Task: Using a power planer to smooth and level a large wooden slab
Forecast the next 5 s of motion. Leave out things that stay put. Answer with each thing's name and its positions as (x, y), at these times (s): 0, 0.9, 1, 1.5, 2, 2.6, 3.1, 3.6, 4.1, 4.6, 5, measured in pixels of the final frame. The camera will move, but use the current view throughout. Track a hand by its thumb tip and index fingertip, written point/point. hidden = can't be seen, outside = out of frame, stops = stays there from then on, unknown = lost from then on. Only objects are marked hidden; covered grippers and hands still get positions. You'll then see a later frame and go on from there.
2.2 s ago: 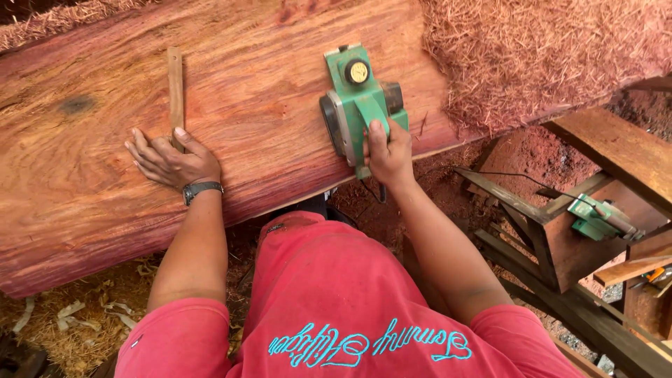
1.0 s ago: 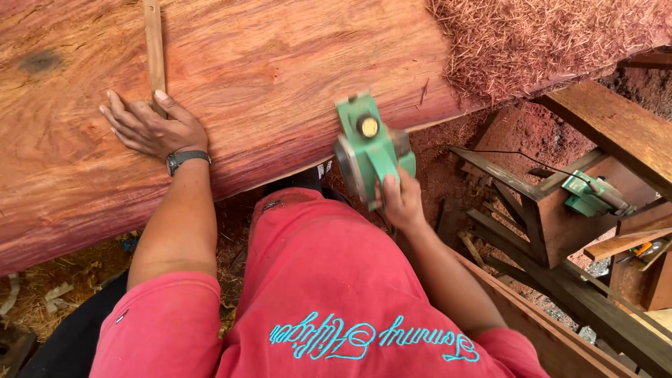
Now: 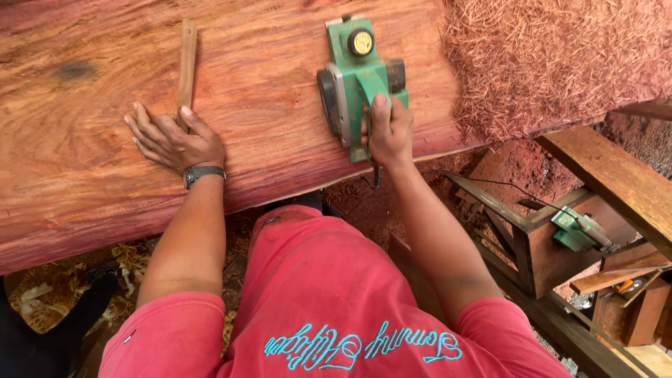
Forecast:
green electric planer: (362, 89) (359, 99) (362, 146) (361, 179) (339, 102) (319, 104) (328, 209) (312, 180) (262, 81) (423, 139) (486, 264)
thin wooden stick: (187, 73) (186, 74) (184, 75) (184, 82) (185, 89) (189, 93) (183, 110) (185, 98) (185, 77) (187, 71) (416, 186)
left hand: (183, 107)/(180, 124) (180, 110)/(168, 109) (179, 107)/(172, 112) (179, 106)/(173, 113) (179, 110)/(173, 117) (183, 111)/(176, 116) (179, 106)/(158, 100) (182, 105)/(174, 109) (174, 111)/(171, 114) (182, 109)/(175, 119) (391, 168)/(395, 170)
right hand: (380, 95)/(365, 118) (371, 109)/(366, 129) (376, 165)/(371, 181) (371, 203)/(367, 212) (355, 106)/(348, 126) (342, 77)/(330, 101) (336, 240)/(334, 244) (320, 205)/(323, 215) (263, 81)/(270, 103) (452, 150)/(436, 169) (525, 272)/(499, 273)

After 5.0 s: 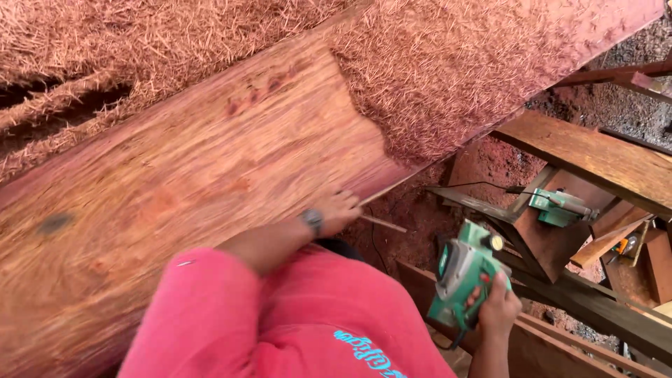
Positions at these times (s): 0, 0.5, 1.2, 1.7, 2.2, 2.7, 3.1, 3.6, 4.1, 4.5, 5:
green electric planer: (466, 273) (449, 239) (366, 223) (343, 198) (299, 140) (261, 100) (338, 170) (361, 214) (331, 166) (294, 110) (287, 111)
thin wooden stick: (380, 222) (299, 217) (158, 208) (158, 160) (167, 189) (170, 187) (154, 188) (163, 184) (151, 179) (141, 175) (164, 185)
left hand: (353, 212)/(357, 213) (184, 70)/(190, 73) (186, 200)/(184, 197) (174, 178)/(157, 174) (183, 238)/(172, 244) (181, 240)/(181, 254) (201, 206)/(213, 213) (201, 194)/(205, 195) (203, 193)/(214, 204) (203, 196)/(206, 199) (204, 195)/(207, 198)
right hand: (501, 271)/(481, 278) (465, 244)/(454, 251) (375, 245)/(382, 256) (349, 218)/(356, 232) (300, 144)/(312, 165) (263, 70)/(278, 95) (350, 174)/(353, 197) (376, 231)/(373, 238) (345, 174)/(342, 198) (302, 101)/(306, 125) (292, 81)/(299, 107)

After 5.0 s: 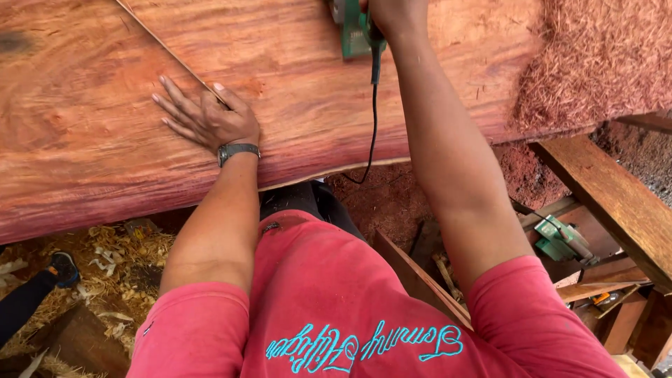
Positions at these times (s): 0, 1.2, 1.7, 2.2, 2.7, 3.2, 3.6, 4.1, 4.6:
green electric planer: (355, 16) (349, 101) (340, 119) (341, 180) (321, 85) outside (386, 147) (381, 168) (374, 82)
thin wooden stick: (170, 53) (199, 77) (202, 77) (185, 60) (156, 36) (159, 32) (163, 39) (172, 46) (150, 23)
left hand: (214, 85)/(217, 91) (211, 86)/(220, 93) (214, 82)/(219, 89) (213, 81)/(220, 89) (213, 81)/(221, 101) (217, 83)/(226, 102) (212, 80)/(219, 98) (215, 81)/(215, 85) (214, 79)/(222, 100)
right hand: outside/(371, 17) (362, 103)/(354, 126) (353, 132)/(345, 148) (347, 214)/(347, 221) (325, 106)/(320, 133) outside (400, 170)/(388, 190) (391, 197)/(381, 200) (387, 102)/(371, 125)

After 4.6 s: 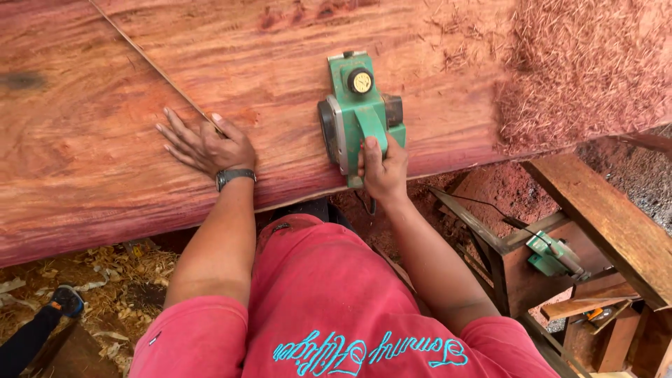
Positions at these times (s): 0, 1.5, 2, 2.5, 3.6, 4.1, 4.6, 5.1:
green electric planer: (360, 118) (397, 196) (390, 133) (377, 32) (413, 189) (413, 124) (391, 35) (403, 114)
thin wooden stick: (155, 67) (217, 89) (208, 79) (196, 66) (205, 75) (200, 69) (199, 69) (219, 89)
left hand: (213, 114)/(221, 133) (248, 110)/(248, 116) (248, 110)/(252, 126) (250, 111)/(255, 128) (245, 108)/(239, 108) (247, 109)/(250, 124) (249, 112)/(249, 119) (250, 110)/(251, 119)
right hand: (372, 137)/(359, 155) (407, 223)/(397, 226) (402, 154)/(388, 170) (391, 16)/(378, 50) (424, 217)/(411, 221) (424, 139)/(405, 161) outside/(409, 32) (418, 121)/(404, 145)

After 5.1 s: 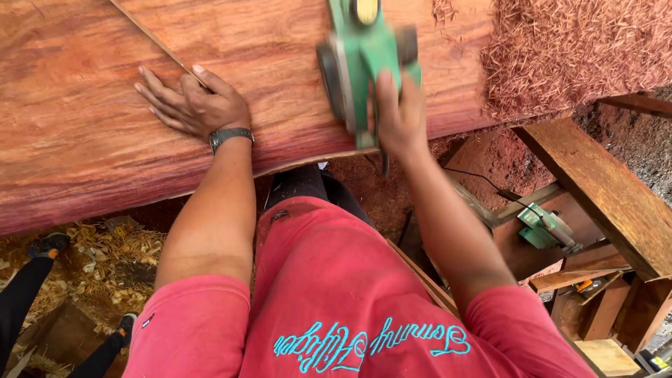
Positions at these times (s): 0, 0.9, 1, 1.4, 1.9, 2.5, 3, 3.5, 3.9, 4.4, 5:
green electric planer: (368, 65) (355, 131) (350, 109) outside (375, 21) (421, 194) (404, 143) (401, 45) outside (416, 135) (411, 128)
thin wooden stick: (158, 42) (162, 43) (156, 38) (146, 30) (149, 32) (150, 37) (160, 44) (143, 31) (143, 28) (130, 14) outside
left hand: (197, 68)/(202, 79) (195, 65)/(200, 74) (194, 66)/(199, 75) (193, 66)/(202, 79) (197, 69)/(202, 76) (184, 64)/(184, 62) (186, 62)/(180, 63) (192, 66)/(192, 70) (193, 66)/(195, 71) (184, 58)/(187, 60) (186, 60)/(185, 61)
right hand: (384, 74)/(372, 105) (368, 160)/(362, 169) (363, 138)/(357, 149) outside/(335, 25) outside/(405, 29) (435, 222)/(422, 230) (419, 170)/(403, 176) (425, 48)/(404, 76) outside/(390, 0) (427, 159)/(412, 171) (424, 156)/(409, 166)

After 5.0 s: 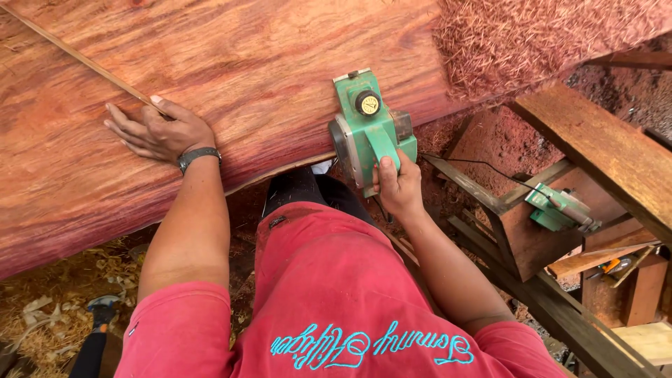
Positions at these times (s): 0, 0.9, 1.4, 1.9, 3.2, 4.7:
green electric planer: (371, 132) outside (346, 106) (353, 156) (282, 43) (256, 54)
thin wooden stick: (80, 57) (86, 57) (117, 76) (115, 73) (129, 84) (144, 93)
left hand: (153, 100)/(155, 101) (157, 95)/(173, 114) (158, 96)/(162, 100) (157, 98)/(158, 99) (162, 99)/(171, 106) (156, 98)/(169, 104)
right hand: (385, 158)/(378, 169) outside (359, 118)/(353, 137) (364, 184)/(363, 197) outside/(300, 38) (272, 20)/(273, 51)

